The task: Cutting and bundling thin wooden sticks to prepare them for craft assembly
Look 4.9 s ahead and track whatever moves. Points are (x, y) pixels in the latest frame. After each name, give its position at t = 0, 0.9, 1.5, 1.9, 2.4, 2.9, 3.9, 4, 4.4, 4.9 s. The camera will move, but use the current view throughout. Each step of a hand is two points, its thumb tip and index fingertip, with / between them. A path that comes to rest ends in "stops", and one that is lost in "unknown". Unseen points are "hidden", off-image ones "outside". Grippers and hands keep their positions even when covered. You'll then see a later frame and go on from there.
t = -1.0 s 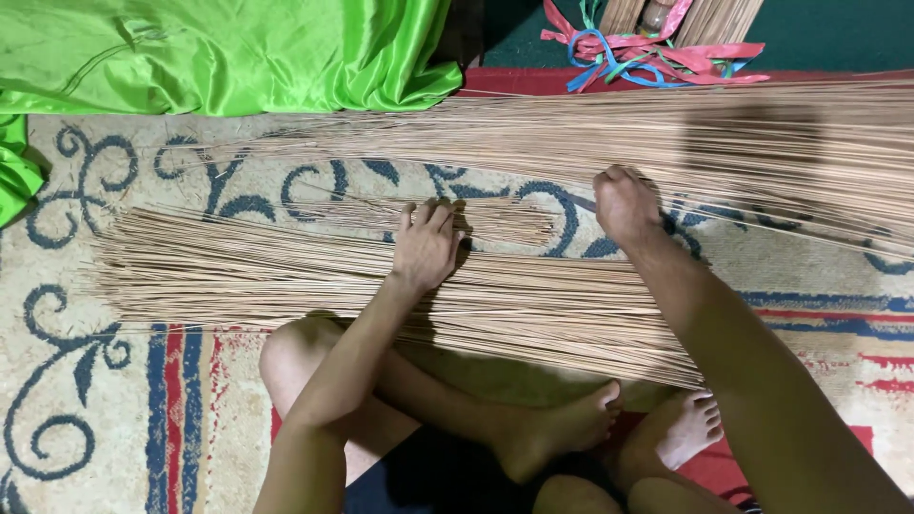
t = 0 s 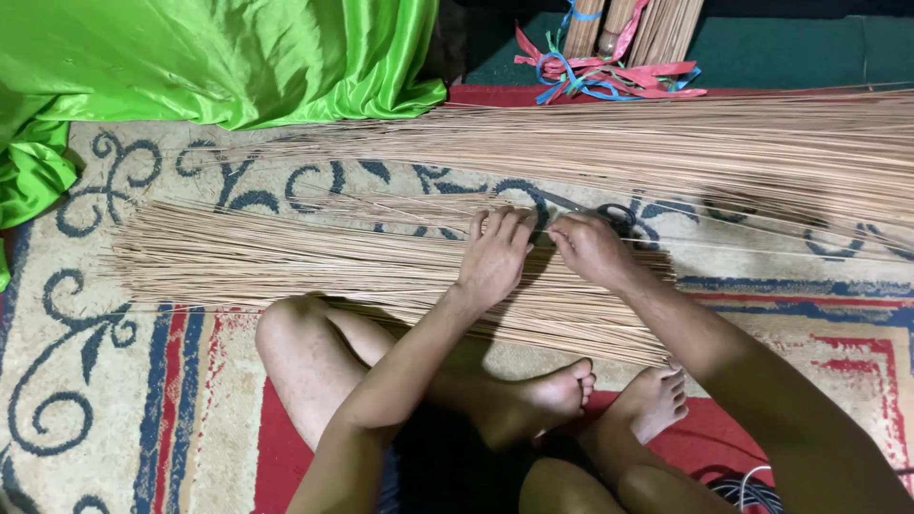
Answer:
thin wooden stick: (586, 233) (578, 263) (560, 265) (516, 259) (469, 258) (456, 263) (442, 267) (444, 262) (449, 266) (437, 249)
left hand: (528, 249)/(533, 223) (550, 281)/(550, 277) (535, 276)/(535, 272) (497, 265)/(502, 264) (536, 277)/(537, 275) (535, 274)/(542, 271) (557, 290)/(577, 272) (562, 290)/(580, 273) (554, 296)/(579, 275) (552, 270)/(571, 260)
right hand: (552, 240)/(549, 235) (573, 279)/(570, 276) (587, 276)/(584, 272) (610, 276)/(607, 272) (578, 280)/(575, 278) (595, 279)/(589, 275) (655, 292)/(659, 294) (659, 294)/(673, 296) (662, 299)/(663, 302) (684, 284)/(677, 270)

